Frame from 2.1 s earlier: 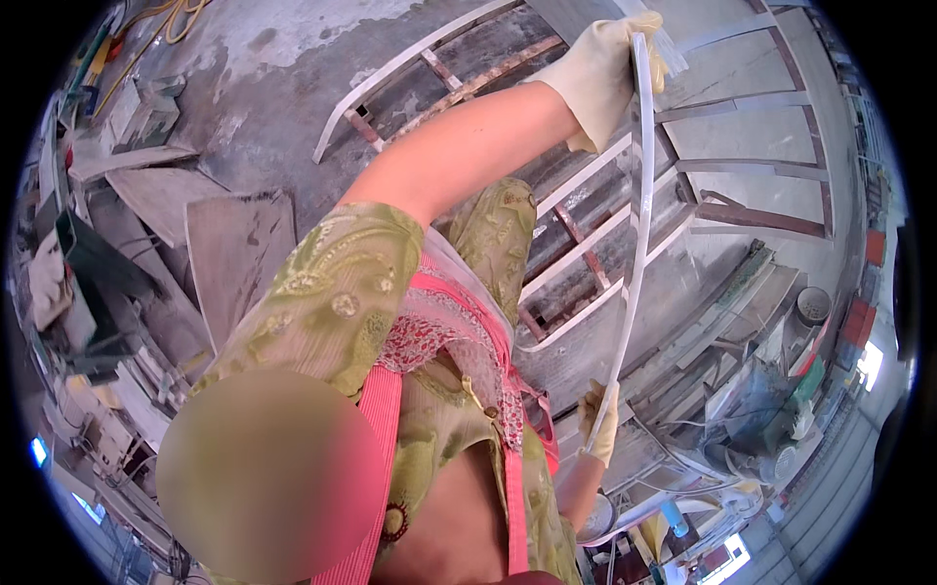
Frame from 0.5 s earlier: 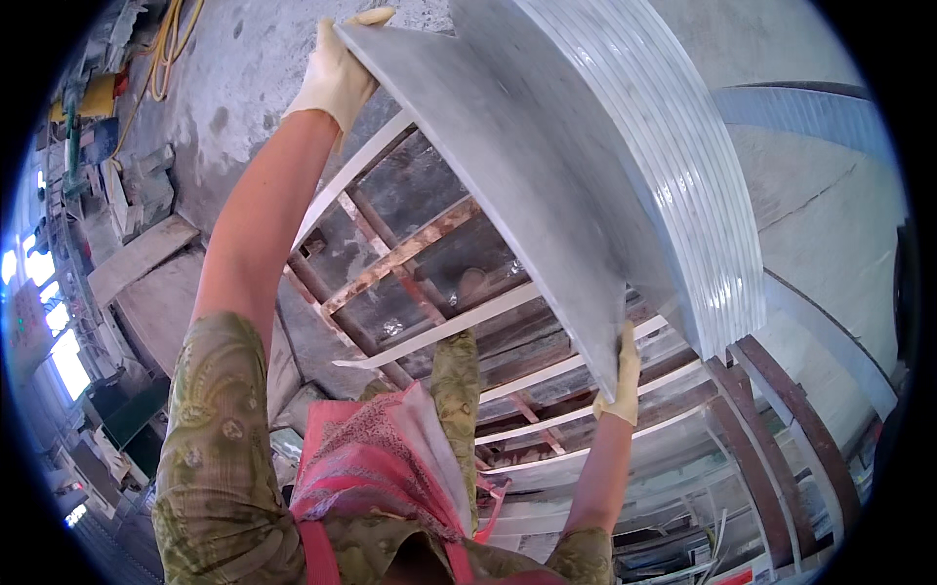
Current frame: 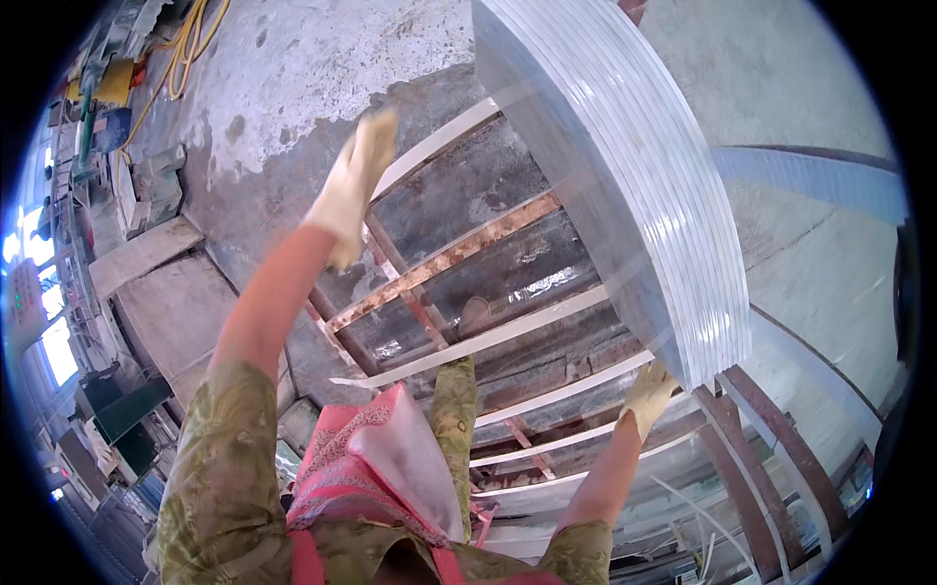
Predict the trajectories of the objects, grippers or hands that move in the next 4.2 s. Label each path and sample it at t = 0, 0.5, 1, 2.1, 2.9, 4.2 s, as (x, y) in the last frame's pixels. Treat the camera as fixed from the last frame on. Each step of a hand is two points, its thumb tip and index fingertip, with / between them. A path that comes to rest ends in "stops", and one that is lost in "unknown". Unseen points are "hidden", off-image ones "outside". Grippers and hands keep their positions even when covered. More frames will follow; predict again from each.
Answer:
grey-white polished marble slab: hidden hidden hidden (198, 483) (198, 483) (285, 530)
left hand: (377, 135)/(379, 120) (314, 322)/(327, 324) (289, 355)/(296, 348) (266, 410)/(275, 407) (278, 530)/(282, 523) (305, 545)/(307, 540)
right hand: (665, 370)/(669, 359) (676, 344)/(672, 332) (496, 435)/(499, 427) (447, 501)/(450, 485) (435, 461)/(437, 452) (277, 532)/(289, 527)

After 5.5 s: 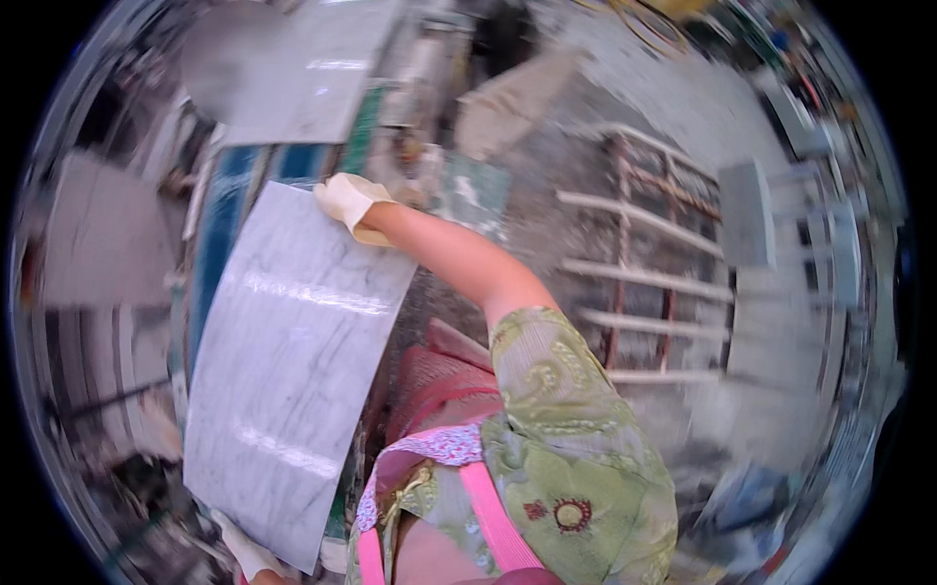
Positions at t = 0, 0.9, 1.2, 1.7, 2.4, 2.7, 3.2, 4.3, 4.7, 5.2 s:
grey-white polished marble slab: (293, 366) (717, 268) (769, 265) (746, 226) (725, 204) (726, 209) (739, 220) stops
left hand: (213, 511)/(231, 504) (720, 166)/(722, 177) (786, 211)/(785, 222) (745, 168)/(748, 175) (720, 152)/(721, 153) (726, 162)/(721, 155) (697, 141)/(684, 147) (748, 209)/(740, 211) (716, 164)/(704, 171) (568, 123)/(563, 132)
right hand: (322, 192)/(335, 199) (708, 426)/(697, 410) (707, 399)/(687, 392) (731, 317)/(714, 323) (725, 273)/(711, 282) (729, 284)/(714, 282) (733, 315)/(721, 316) (744, 198)/(737, 197) (719, 196)/(712, 202) (687, 306)/(679, 313)

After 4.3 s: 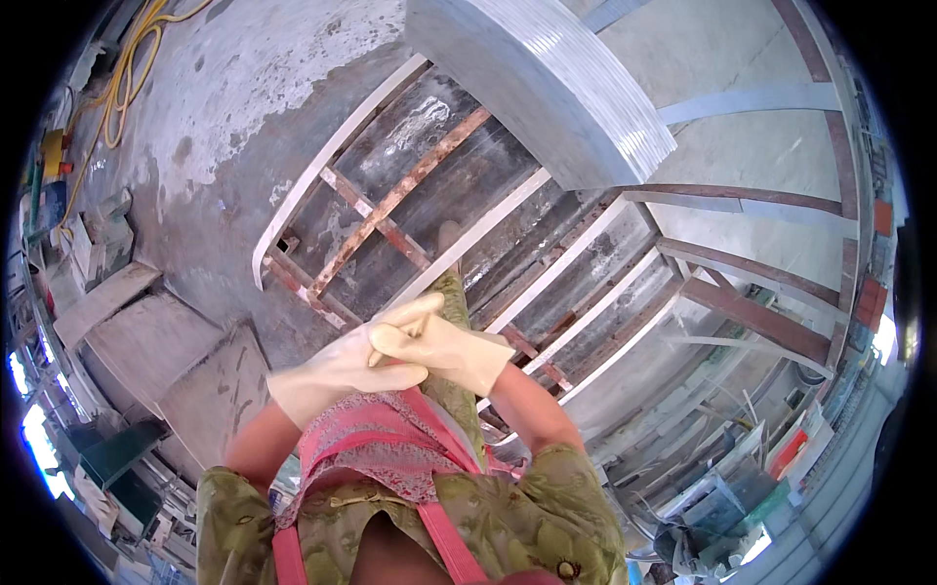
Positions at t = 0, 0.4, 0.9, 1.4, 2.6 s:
left hand: (411, 362)/(426, 299) (293, 305)/(314, 291) (240, 356)/(251, 355) (241, 361)/(250, 351) (272, 536)/(269, 524)
right hand: (389, 313)/(375, 343) (379, 277)/(385, 297) (507, 397)/(507, 397) (487, 417)/(490, 410) (465, 475)/(463, 469)

